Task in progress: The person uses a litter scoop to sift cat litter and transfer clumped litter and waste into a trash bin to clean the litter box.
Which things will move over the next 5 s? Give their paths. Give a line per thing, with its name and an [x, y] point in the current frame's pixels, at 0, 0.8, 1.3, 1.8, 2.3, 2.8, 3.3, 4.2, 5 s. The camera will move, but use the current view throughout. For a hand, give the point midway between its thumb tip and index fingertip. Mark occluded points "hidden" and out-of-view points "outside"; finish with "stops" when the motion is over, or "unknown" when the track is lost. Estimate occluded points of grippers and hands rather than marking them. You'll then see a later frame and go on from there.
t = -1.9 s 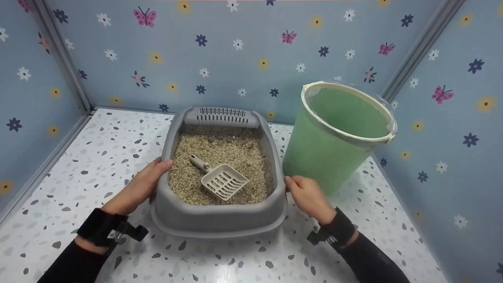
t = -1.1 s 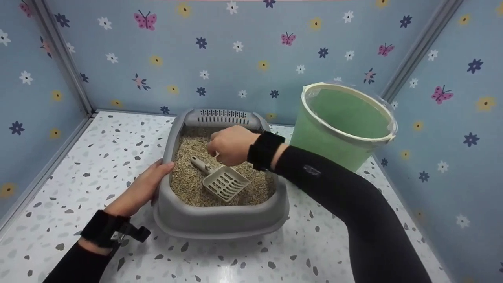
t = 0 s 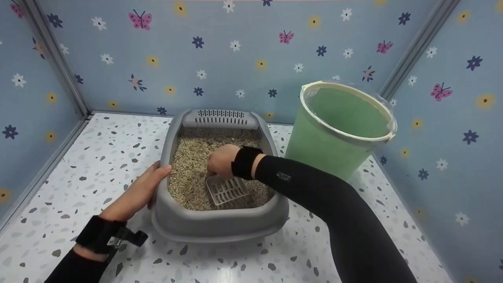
beige slotted litter scoop: [225, 188] [239, 185] [234, 180] [217, 138] [214, 138] [207, 140] [224, 137] [232, 148] [218, 139]
right hand: [214, 173] [225, 165] [231, 153] [231, 129] [226, 134] [218, 134] [238, 142] [246, 150] [234, 132]

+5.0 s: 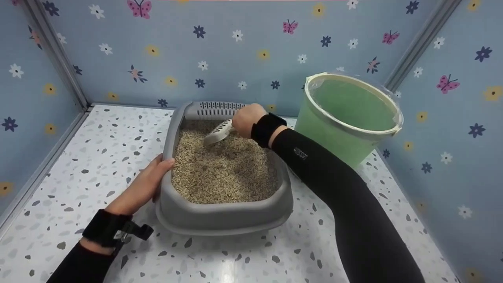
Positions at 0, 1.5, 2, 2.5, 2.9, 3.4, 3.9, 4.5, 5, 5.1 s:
beige slotted litter scoop: [221, 131] [231, 131] [245, 135] [242, 152] [242, 129] [247, 142] [260, 148] [256, 162] [259, 150] [258, 149]
right hand: [237, 125] [249, 129] [255, 128] [247, 136] [246, 117] [243, 119] [252, 116] [263, 138] [262, 122] [262, 122]

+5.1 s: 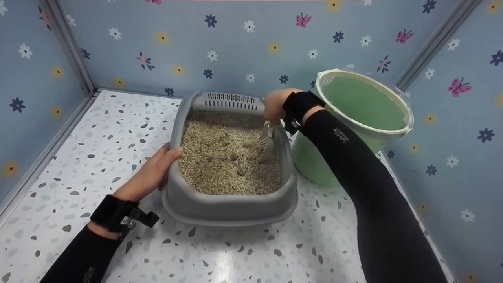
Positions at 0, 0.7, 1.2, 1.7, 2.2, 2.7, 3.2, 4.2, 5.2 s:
beige slotted litter scoop: [266, 143] [241, 134] [215, 134] [208, 131] [211, 129] [219, 118] [220, 113] [223, 106] [248, 107]
right hand: [270, 116] [254, 121] [231, 131] [221, 129] [229, 127] [239, 120] [239, 119] [245, 113] [273, 114]

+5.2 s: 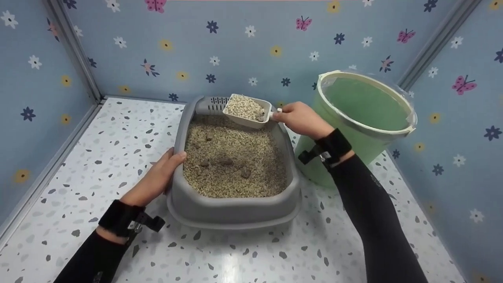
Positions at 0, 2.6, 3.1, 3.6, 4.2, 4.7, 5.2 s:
beige slotted litter scoop: [251, 111] [244, 160] [249, 160] [250, 159] [250, 159] [263, 142] [305, 107]
right hand: [275, 117] [271, 155] [272, 157] unknown

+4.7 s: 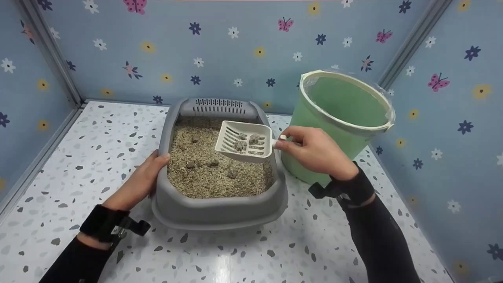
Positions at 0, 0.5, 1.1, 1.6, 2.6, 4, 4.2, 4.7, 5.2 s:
beige slotted litter scoop: [248, 141] [288, 106] [342, 85] [342, 99] [280, 113] [189, 134] [193, 143] [214, 157] [197, 161]
right hand: [271, 142] [313, 113] [358, 98] [362, 106] [308, 112] [206, 131] [211, 136] [230, 141] [212, 146]

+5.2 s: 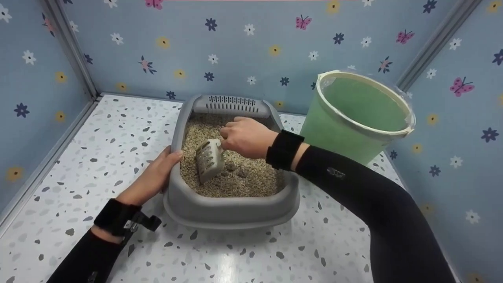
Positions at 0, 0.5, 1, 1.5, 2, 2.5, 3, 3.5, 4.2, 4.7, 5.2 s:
beige slotted litter scoop: [210, 158] [242, 152] [246, 140] [245, 146] [243, 142] [249, 150] [257, 154] [260, 157] [249, 161] [247, 162] [230, 165]
right hand: [225, 144] [254, 138] [264, 127] [258, 127] [250, 120] [252, 126] [258, 129] [272, 133] [261, 145] [262, 147] [246, 158]

